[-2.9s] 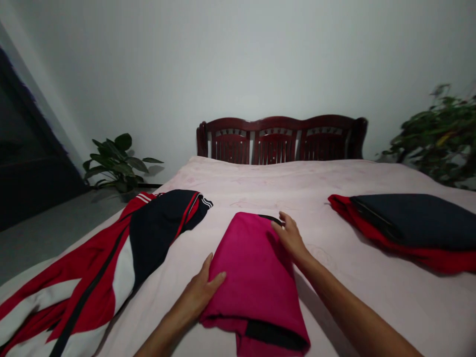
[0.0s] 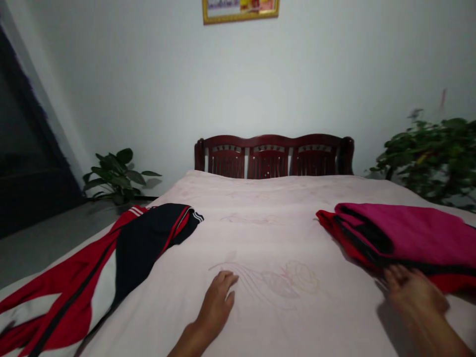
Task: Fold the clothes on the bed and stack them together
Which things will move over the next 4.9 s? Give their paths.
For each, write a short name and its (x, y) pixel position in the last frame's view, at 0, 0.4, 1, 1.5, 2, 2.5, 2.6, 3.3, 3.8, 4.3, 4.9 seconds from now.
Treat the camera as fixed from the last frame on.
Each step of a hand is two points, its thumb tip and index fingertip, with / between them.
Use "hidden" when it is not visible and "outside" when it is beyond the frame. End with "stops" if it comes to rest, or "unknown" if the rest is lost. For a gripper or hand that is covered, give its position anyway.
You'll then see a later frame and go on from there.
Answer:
left hand: (230, 293)/(238, 280) (194, 301)/(194, 278) (183, 292)/(186, 277) (181, 289)/(186, 275) stops

